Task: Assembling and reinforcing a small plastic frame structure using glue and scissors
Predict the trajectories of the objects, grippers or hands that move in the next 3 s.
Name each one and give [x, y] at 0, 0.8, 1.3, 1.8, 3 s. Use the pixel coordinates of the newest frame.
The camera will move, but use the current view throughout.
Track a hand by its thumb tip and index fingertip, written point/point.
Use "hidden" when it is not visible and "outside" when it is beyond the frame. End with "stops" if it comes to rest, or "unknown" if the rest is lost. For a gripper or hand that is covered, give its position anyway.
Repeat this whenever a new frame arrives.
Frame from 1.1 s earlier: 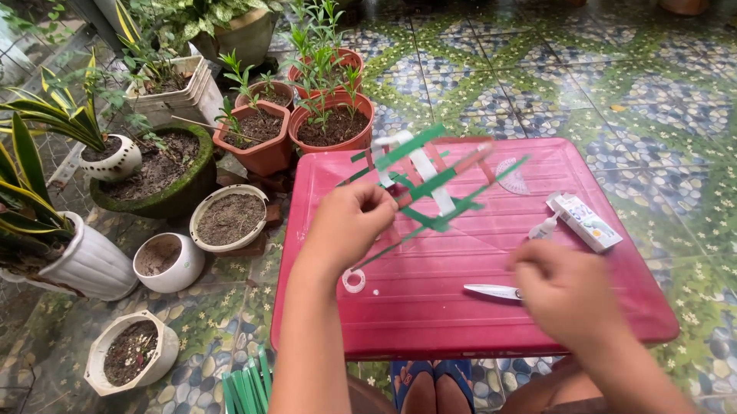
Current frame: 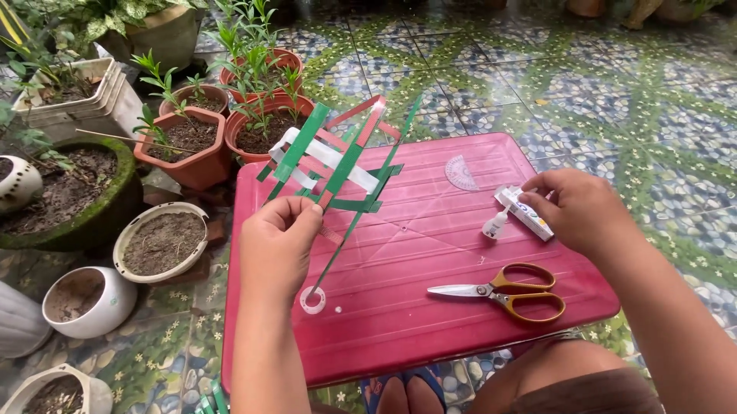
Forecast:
small white glue bottle: [495, 224] [497, 226] [510, 222] stops
right hand: [526, 198]/[528, 196] [506, 220]/[505, 212] [511, 227]/[517, 222] [507, 232]/[520, 224] [487, 255]/[485, 265]

